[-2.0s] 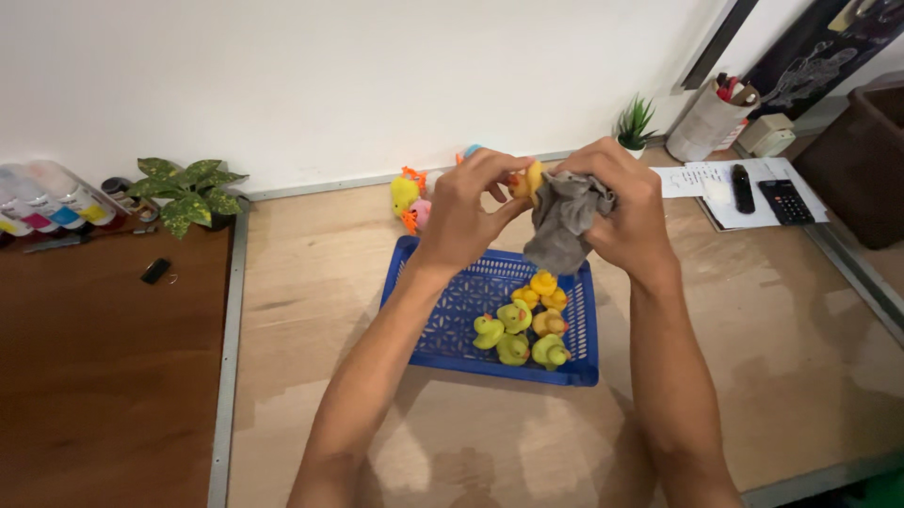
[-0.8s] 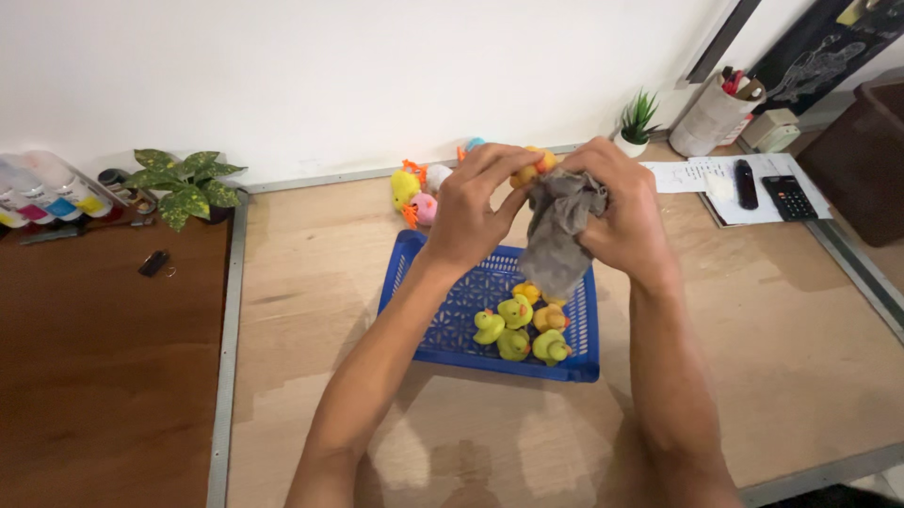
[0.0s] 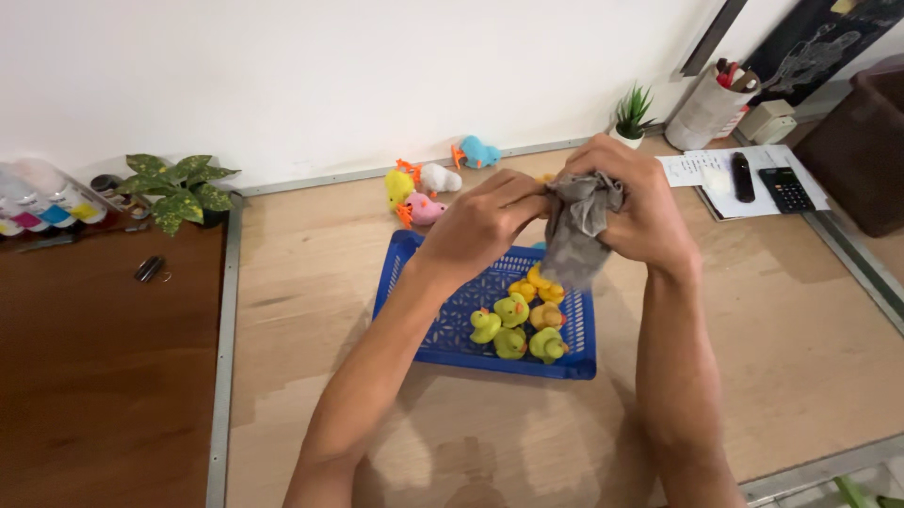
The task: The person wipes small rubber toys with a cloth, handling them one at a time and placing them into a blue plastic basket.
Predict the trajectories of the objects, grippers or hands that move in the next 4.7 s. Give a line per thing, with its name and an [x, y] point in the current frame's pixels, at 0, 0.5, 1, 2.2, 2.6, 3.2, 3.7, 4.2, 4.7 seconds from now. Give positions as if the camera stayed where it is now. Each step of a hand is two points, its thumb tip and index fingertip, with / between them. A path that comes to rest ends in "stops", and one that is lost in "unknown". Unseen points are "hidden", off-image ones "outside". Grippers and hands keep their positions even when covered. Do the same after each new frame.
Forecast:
gray camouflage cloth: [581, 226] [575, 215] [573, 219] [715, 169] [707, 173] [689, 175] [692, 175] [692, 170] [632, 173]
orange-yellow rubber duck: [547, 182] [541, 182] [541, 165] [517, 271] [511, 270] [505, 278] stops
orange-yellow rubber duck: hidden hidden hidden [484, 227] [484, 227] [484, 227] [484, 227] [484, 227] [508, 176]
left hand: [531, 216]/[549, 208] [543, 205]/[545, 187] [530, 188]/[516, 154] [514, 277]/[520, 263] [511, 283]/[519, 260] [500, 285]/[509, 265] [500, 240]/[503, 220] [494, 213]/[493, 192] [510, 189]/[508, 169]
right hand: [570, 206]/[566, 178] [574, 186]/[577, 163] [579, 184]/[579, 164] [746, 132]/[759, 128] [737, 134]/[743, 124] [719, 130]/[722, 129] [727, 138]/[725, 128] [725, 130]/[733, 128] [642, 132]/[655, 117]

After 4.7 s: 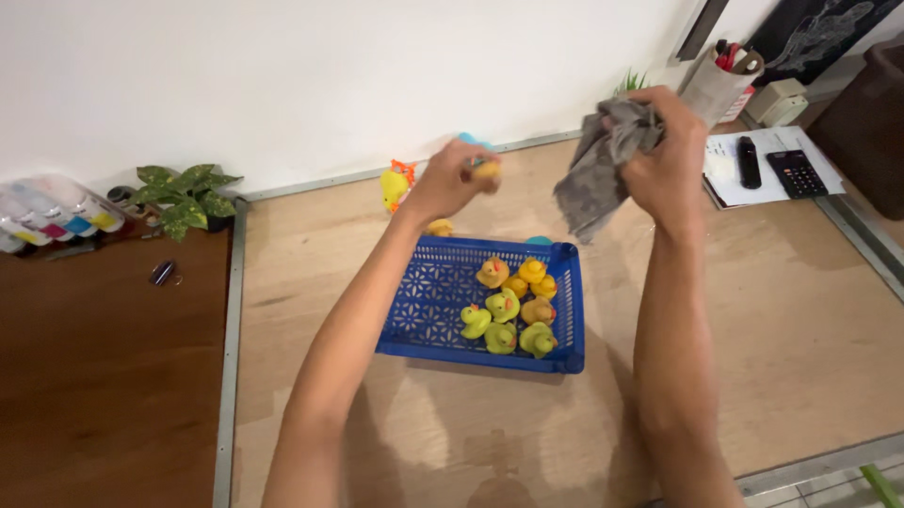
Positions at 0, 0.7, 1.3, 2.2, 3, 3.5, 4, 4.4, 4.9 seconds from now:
gray camouflage cloth: [603, 162] [512, 212] [525, 207] [527, 207] [530, 218] [530, 210] [531, 210] [536, 218] [530, 209]
orange-yellow rubber duck: [484, 169] [471, 161] [468, 172] [454, 165] [463, 173] [474, 167] [480, 169] [477, 162] [473, 151]
left hand: [493, 182]/[492, 163] [490, 161]/[494, 145] [507, 201]/[497, 143] [501, 184]/[482, 124] [508, 194]/[499, 145] [508, 197]/[503, 139] [509, 203]/[506, 144] [505, 190]/[499, 136] [498, 178]/[497, 123]
right hand: [611, 121]/[622, 105] [509, 186]/[507, 164] [508, 194]/[510, 164] [513, 178]/[524, 157] [518, 194]/[523, 172] [517, 185]/[529, 159] [513, 189]/[524, 163] [521, 191]/[526, 168] [522, 164]/[536, 154]

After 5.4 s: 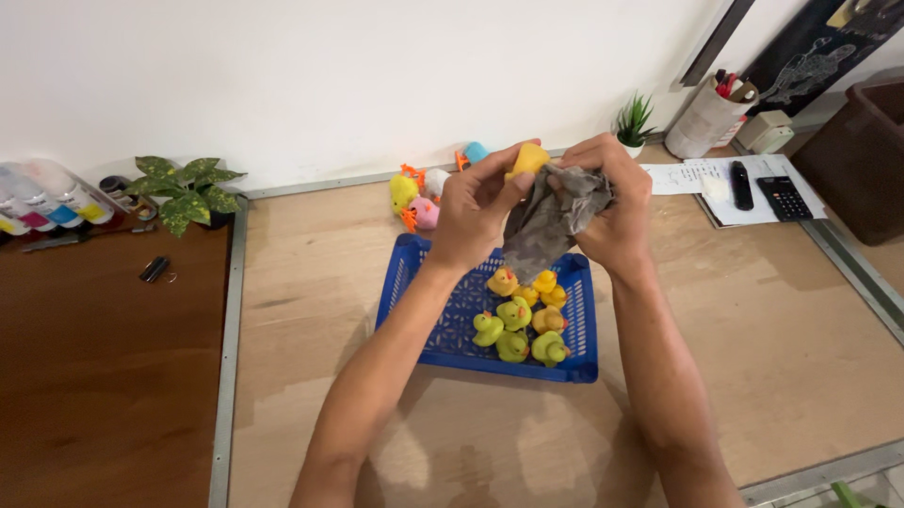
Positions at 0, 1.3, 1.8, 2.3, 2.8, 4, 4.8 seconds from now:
gray camouflage cloth: [552, 216] [568, 213] [561, 223] [555, 220] [545, 215] [565, 234] [746, 164]
orange-yellow rubber duck: [528, 162] [529, 177] [533, 166] [525, 167] [515, 162] [515, 163] [506, 182]
left hand: [530, 177]/[537, 145] [534, 207]/[551, 162] [528, 184]/[528, 146] [537, 192]/[512, 151] [507, 168]/[499, 150] [494, 165]/[515, 132] [540, 197]/[533, 165]
right hand: [550, 176]/[564, 166] [566, 177]/[580, 161] [567, 169]/[579, 164] [551, 186]/[564, 173] [544, 180]/[557, 168] [555, 190]/[567, 186] [813, 110]/[826, 113]

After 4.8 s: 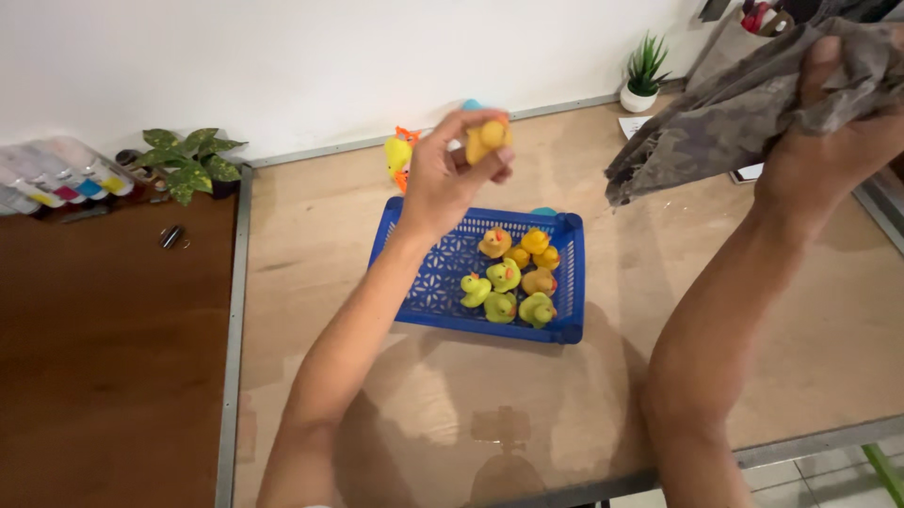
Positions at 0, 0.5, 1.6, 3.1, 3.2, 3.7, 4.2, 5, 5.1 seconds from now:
gray camouflage cloth: [742, 113] [735, 113] [696, 121] [630, 132] [634, 133] [603, 140] [515, 174] [514, 175] [513, 163]
orange-yellow rubber duck: [486, 140] [515, 230] [481, 258] [450, 259] stops
orange-yellow rubber duck: hidden [444, 196] [444, 196] hidden hidden [484, 127] [479, 124] [472, 113] [471, 107]
left hand: [510, 153]/[504, 119] [531, 242]/[528, 220] [491, 258]/[489, 238] [433, 205]/[440, 202] [435, 196]/[439, 191] [488, 150]/[480, 128] [491, 146]/[489, 96] [485, 137]/[484, 90] [481, 132]/[486, 86]
right hand: [820, 46]/[836, 48] [792, 41]/[820, 53] [740, 67]/[759, 70] [658, 80]/[676, 90] [659, 77]/[679, 87] [628, 71]/[648, 79] [522, 117]/[539, 113] [519, 121]/[532, 114] [514, 119]/[527, 117]

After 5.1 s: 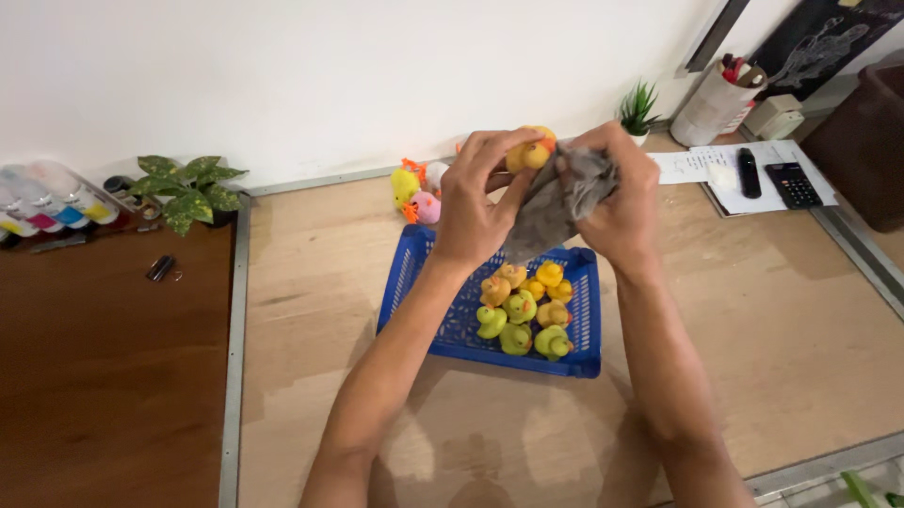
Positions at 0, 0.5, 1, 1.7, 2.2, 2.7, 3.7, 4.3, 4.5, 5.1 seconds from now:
gray camouflage cloth: [559, 200] [552, 210] [557, 210] [557, 246] [583, 234] [577, 227] [532, 232] [564, 215] [619, 183] [663, 172]
orange-yellow rubber duck: [531, 150] [536, 141] [540, 150] [530, 168] [540, 187] [538, 172] [535, 143] [514, 139] [499, 165] [481, 272]
left hand: [529, 171]/[539, 130] [542, 168]/[522, 137] [528, 154]/[534, 134] [506, 158]/[531, 143] [542, 189]/[553, 164] [544, 210]/[556, 198] [528, 165]/[511, 150] [513, 158]/[496, 139] [497, 178]/[483, 160] [479, 274]/[474, 261]
right hand: [559, 160]/[574, 158] [555, 186]/[548, 160] [565, 160]/[583, 154] [558, 184]/[567, 177] [565, 189]/[575, 178] [563, 184]/[570, 171] [549, 162]/[563, 164] [582, 148]/[595, 148] [669, 126]/[697, 109] [703, 108]/[731, 119]

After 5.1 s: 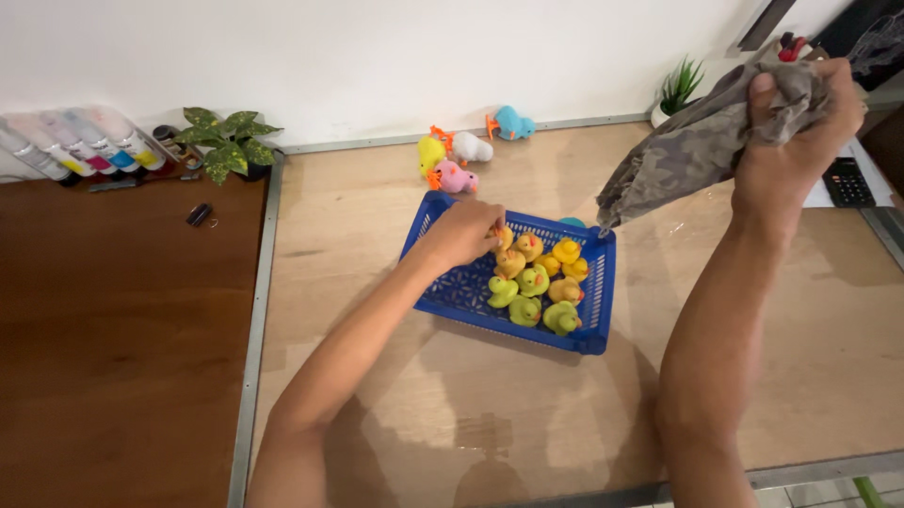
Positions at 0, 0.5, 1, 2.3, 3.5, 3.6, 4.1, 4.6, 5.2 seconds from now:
gray camouflage cloth: [702, 144] [682, 145] [676, 144] [571, 180] [575, 172] [614, 151] [700, 127] [686, 133] [684, 137]
white toy chick with orange feet: [470, 147] [470, 147] [470, 147] [543, 118] [498, 108] [485, 112] [459, 197] [466, 231] [464, 233]
left hand: [498, 241]/[494, 227] [501, 236]/[495, 226] [500, 184]/[491, 173] [547, 147]/[553, 105] [511, 125]/[490, 97] [494, 133]/[472, 97] [465, 221]/[463, 186] [467, 251]/[475, 206] [469, 220]/[470, 190]
right hand: [756, 74]/[786, 89] [731, 90]/[746, 106] [720, 87]/[736, 99] [572, 127]/[585, 125] [584, 120]/[596, 115] [638, 95]/[649, 102] [752, 87]/[768, 94] [739, 90]/[754, 91] [739, 86]/[750, 96]

